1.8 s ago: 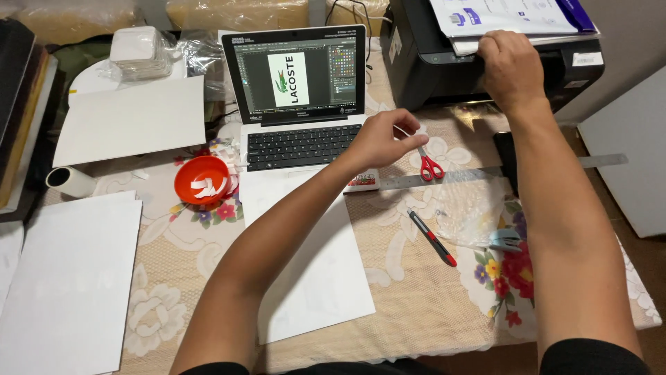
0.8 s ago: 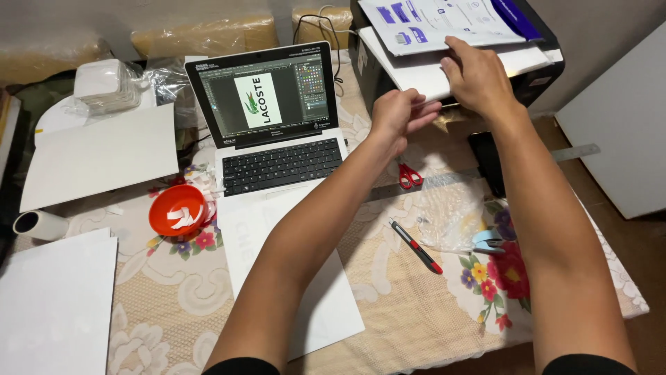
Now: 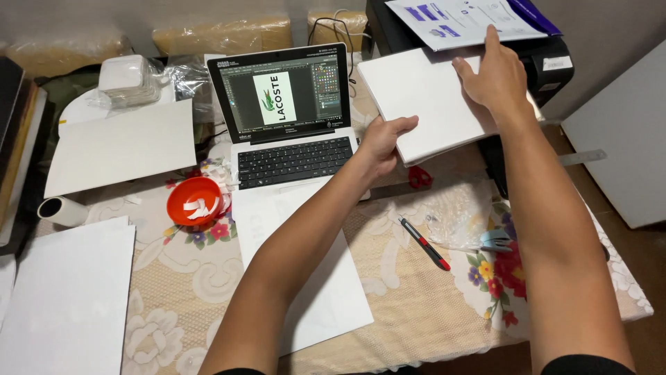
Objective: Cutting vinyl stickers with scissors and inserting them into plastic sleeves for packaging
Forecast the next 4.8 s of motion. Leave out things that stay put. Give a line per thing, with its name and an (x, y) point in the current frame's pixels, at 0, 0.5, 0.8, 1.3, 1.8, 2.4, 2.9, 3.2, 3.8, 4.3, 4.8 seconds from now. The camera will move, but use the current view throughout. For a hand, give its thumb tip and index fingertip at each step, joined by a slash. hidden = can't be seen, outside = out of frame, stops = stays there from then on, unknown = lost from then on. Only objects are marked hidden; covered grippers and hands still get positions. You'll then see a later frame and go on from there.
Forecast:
white paper pack in clear plastic sleeve: (442, 99) (349, 197) (294, 297) (276, 333) (238, 353) (277, 326) (294, 329) (278, 333) (273, 314) (268, 313) (265, 315)
white sheet with faint lettering: (304, 266) (304, 266) (304, 266) (304, 266) (288, 261) (355, 159) (78, 293) (79, 314) stops
purple and white paper package: (470, 21) (461, 67) stops
left hand: (417, 120)/(410, 112) (328, 225)/(330, 203) (228, 346)/(243, 302) outside/(215, 350) outside/(176, 361) (213, 362)/(228, 322) (228, 352)/(224, 326) (222, 352)/(223, 323) (211, 343)/(208, 312) (200, 314)/(170, 292) (316, 258)/(321, 244)
right hand: (459, 60)/(496, 26) (421, 185)/(424, 164) (370, 247)/(368, 225) (350, 239)/(343, 243) (323, 239)/(336, 208) (420, 142)/(430, 114) (143, 247)/(142, 227) (121, 285)/(121, 273) (314, 260)/(300, 243) (339, 251)/(337, 250) (346, 251)/(342, 253)

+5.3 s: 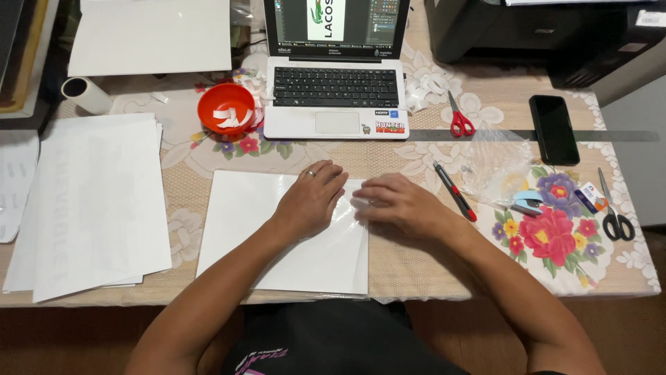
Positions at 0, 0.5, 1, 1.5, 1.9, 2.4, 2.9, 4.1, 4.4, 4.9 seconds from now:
thin bunch of blank white sheets: hidden hidden hidden hidden hidden hidden hidden (374, 249) (340, 231) (408, 227)
left hand: (342, 190)/(348, 177) (343, 188)/(346, 175) (342, 191)/(347, 175) (332, 275)/(333, 216) (343, 299)/(357, 241) (364, 292)/(372, 239) (370, 276)/(365, 222) (378, 289)/(370, 233) (379, 286)/(362, 236) (428, 300)/(419, 228)
right hand: (367, 220)/(362, 213) (370, 254)/(364, 249) (379, 270)/(370, 264) (372, 248)/(369, 234) (373, 244)/(375, 224) (368, 242)/(371, 224) (369, 243)/(376, 221) (373, 238)/(376, 215) (400, 235)/(403, 218) (475, 222)/(480, 198)

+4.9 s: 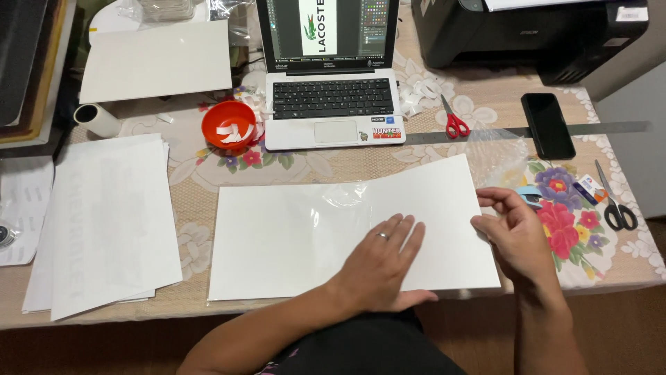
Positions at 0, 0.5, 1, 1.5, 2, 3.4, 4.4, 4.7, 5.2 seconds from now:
thin bunch of blank white sheets: (411, 229) (441, 218) (396, 165) (384, 183) (335, 193) (331, 202) (336, 209) stops
left hand: (433, 299)/(420, 228) (427, 252)/(440, 220) (376, 150)/(378, 164) (322, 169)/(295, 143) (275, 182)/(280, 167) (302, 173)/(300, 194) (304, 189)/(310, 188) (309, 188)/(314, 188) (302, 179)/(308, 179)
right hand: (476, 220)/(479, 197) (536, 199)/(535, 178) (424, 206)/(444, 163) (405, 171)/(347, 182) (419, 171)/(357, 181) (369, 91)/(370, 126) (260, 176)/(272, 130) (260, 172)/(288, 143) (266, 162)/(268, 112)

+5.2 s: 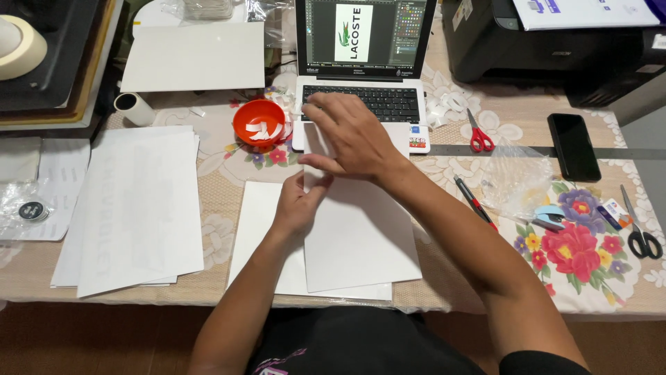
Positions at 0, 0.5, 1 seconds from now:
thin bunch of blank white sheets: (360, 210) (312, 159) (307, 141)
left hand: (330, 179)/(336, 179) (273, 143)/(278, 136) (272, 161)/(272, 148)
right hand: (300, 159)/(306, 111) (389, 195)/(394, 178) (386, 171)/(371, 171)

